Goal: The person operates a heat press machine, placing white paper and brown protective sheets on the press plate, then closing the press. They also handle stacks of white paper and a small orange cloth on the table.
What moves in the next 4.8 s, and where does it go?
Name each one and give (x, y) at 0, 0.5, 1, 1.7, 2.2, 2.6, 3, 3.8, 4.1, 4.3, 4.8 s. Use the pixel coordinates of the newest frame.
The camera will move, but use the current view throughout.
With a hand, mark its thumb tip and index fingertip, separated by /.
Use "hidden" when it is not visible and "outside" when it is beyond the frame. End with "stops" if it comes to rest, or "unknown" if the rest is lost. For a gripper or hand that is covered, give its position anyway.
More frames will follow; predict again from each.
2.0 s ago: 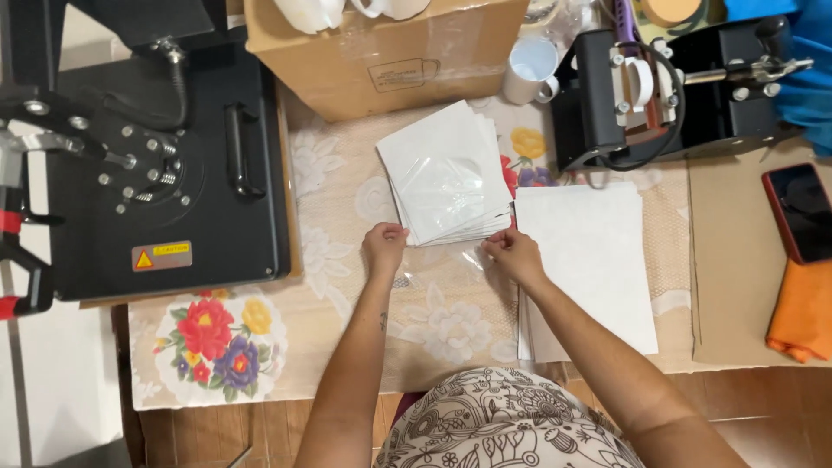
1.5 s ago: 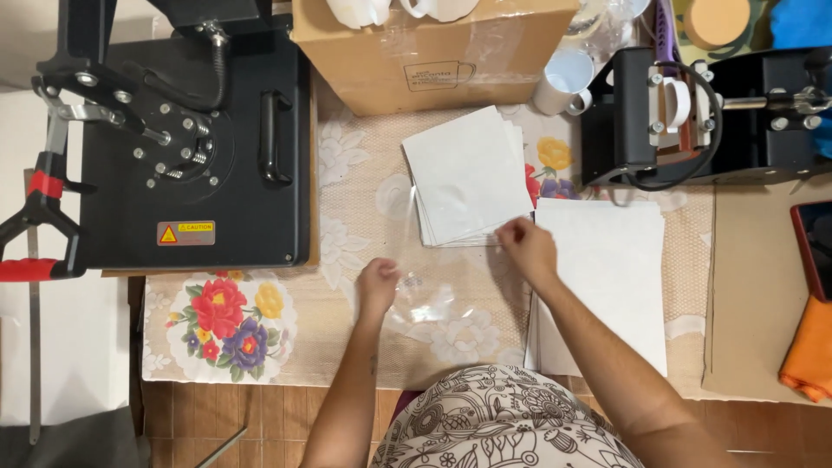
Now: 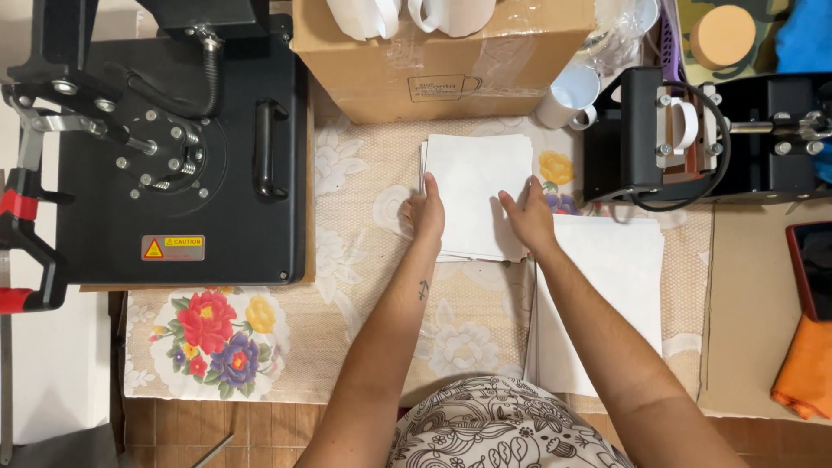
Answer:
stack of small white sheets: (477, 198) (476, 198) (474, 201) (472, 199) (477, 203) (474, 207) (455, 212) (434, 186) stops
left hand: (429, 173)/(418, 195) (436, 178)/(422, 199) (446, 192)/(422, 201) (444, 182)/(420, 197) (459, 196)/(440, 181) (458, 211)/(439, 180) (428, 221)/(416, 191) (425, 218)/(417, 210) (425, 217)/(431, 221) (429, 232)/(432, 236) (616, 159)/(598, 152)
right hand: (502, 191)/(533, 179) (498, 185)/(532, 173) (514, 177)/(534, 184) (510, 183)/(534, 187) (514, 184)/(530, 187) (515, 185)/(531, 187) (501, 201)/(495, 197) (493, 161)/(494, 135) (498, 154)/(522, 120) (602, 135)/(610, 110) (784, 94)/(805, 94)

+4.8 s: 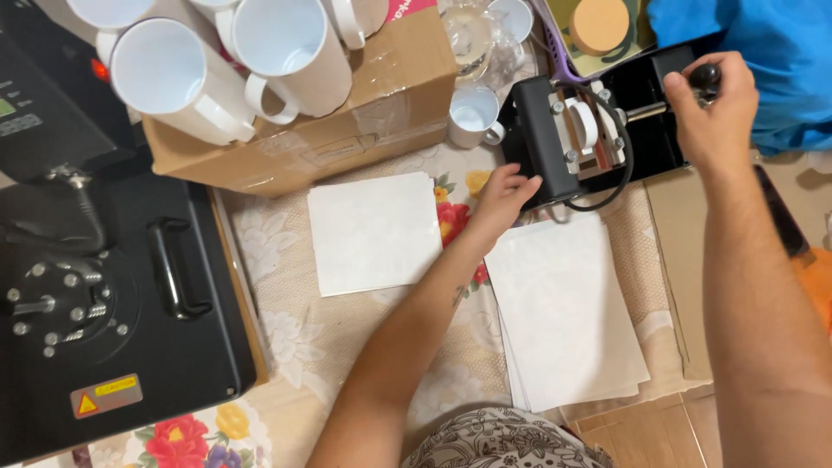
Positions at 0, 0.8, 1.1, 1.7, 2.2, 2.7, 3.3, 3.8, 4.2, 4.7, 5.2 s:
black mug press: (608, 127) (641, 163) (636, 159) (609, 133) (632, 130) (612, 126) stops
purple basket topped with cat-print board and round disc: (594, 32) (594, 32) (594, 32) (594, 32) (594, 32) outside outside outside outside outside outside
left hand: (536, 177)/(520, 167) (572, 229)/(552, 222) (565, 203)/(538, 189) (569, 172)/(526, 142) (594, 36)/(553, 33) outside/(556, 24) outside (578, 1)/(547, 22) outside/(551, 18) (540, 6)/(527, 4) outside
right hand: (673, 77)/(693, 73) (733, 166)/(733, 175) (730, 170)/(730, 172) (687, 80)/(706, 88) (732, 77)/(710, 78) (625, 25)/(622, 1) (614, 0)/outside outside outside outside outside

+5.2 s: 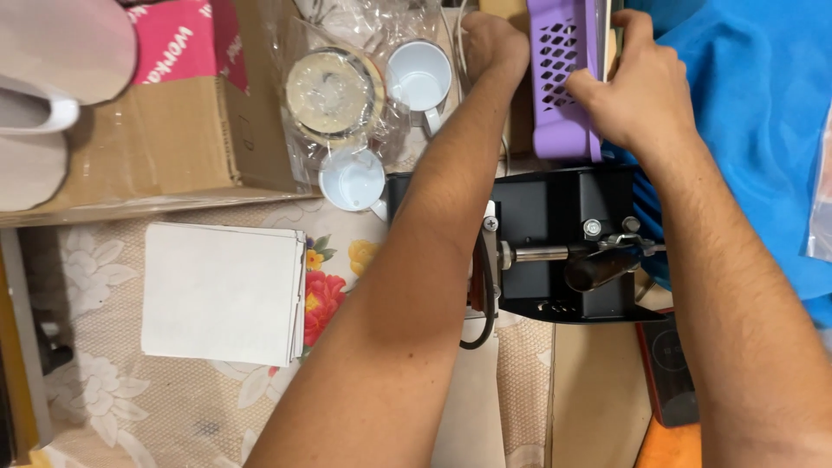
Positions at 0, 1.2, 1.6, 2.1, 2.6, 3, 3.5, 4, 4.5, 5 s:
clear plastic bag: hidden hidden hidden outside outside outside (132, 450) (136, 443) stops
purple basket topped with cat-print board and round disc: (569, 68) (524, 58) (513, 67) (513, 67) (513, 67) (513, 67) (513, 67) (513, 67) (513, 67) hidden
brown cardboard strips: hidden (224, 325) (212, 293) (200, 301) stops
left hand: (466, 21)/(502, 33) (239, 308)/(183, 290) (233, 268)/(152, 253) (245, 425)/(205, 405) outside outside outside outside outside outside
right hand: (578, 75)/(617, 22) (441, 113)/(496, 43) (541, 99)/outside outside/(372, 456) outside outside outside/(120, 460) outside outside outside

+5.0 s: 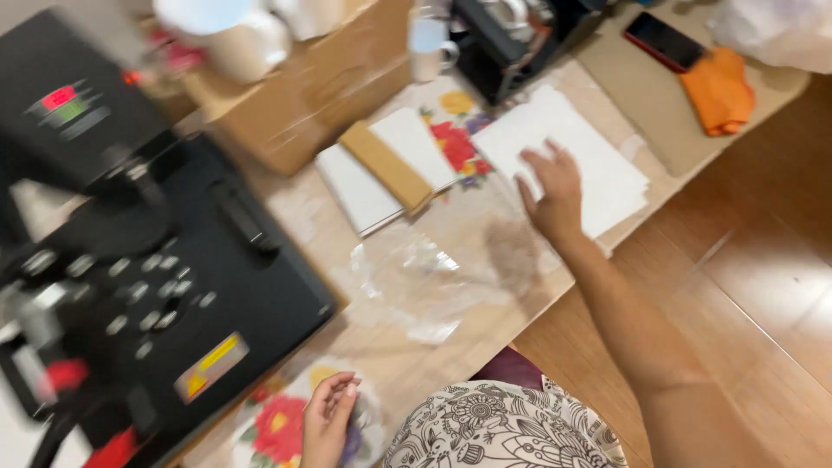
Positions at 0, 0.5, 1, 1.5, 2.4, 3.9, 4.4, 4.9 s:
orange cloth: (718, 91) (721, 94) (576, 193) (345, 350) (289, 283) (182, 398) (129, 413) outside
left hand: (353, 391)/(353, 378) (480, 288)/(476, 282) (482, 281)/(477, 274) outside/(303, 372) outside (159, 444)/(104, 434) (110, 456)/(42, 448) outside/(204, 439)
right hand: (523, 180)/(527, 159) (706, 111)/(721, 98) unknown

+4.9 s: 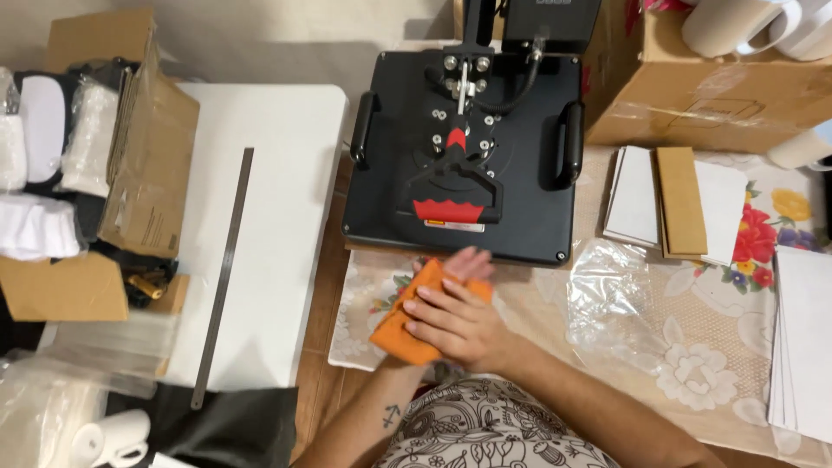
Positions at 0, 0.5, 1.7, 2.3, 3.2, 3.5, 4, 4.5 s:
orange cloth: (426, 312) (492, 237) (576, 299) stops
left hand: (418, 268)/(446, 258) (431, 301)/(498, 291) (350, 221)/(358, 221) (384, 127)/(367, 91) (373, 124)/(370, 92) stops
right hand: (444, 356)/(413, 329) (484, 234)/(483, 192) (492, 252)/(531, 210) (425, 193)/(433, 156) (442, 207)/(431, 157) stops

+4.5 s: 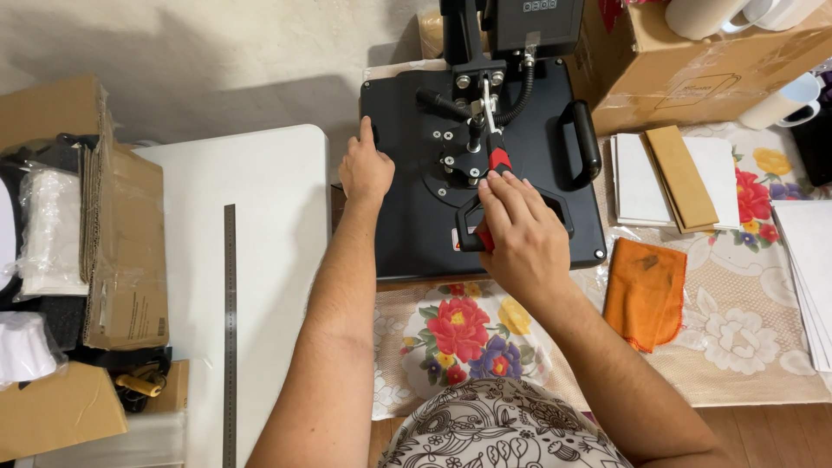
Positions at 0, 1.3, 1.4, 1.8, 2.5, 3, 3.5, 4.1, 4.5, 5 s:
right hand: (496, 229)/(481, 182) (621, 364)/(630, 393) unknown

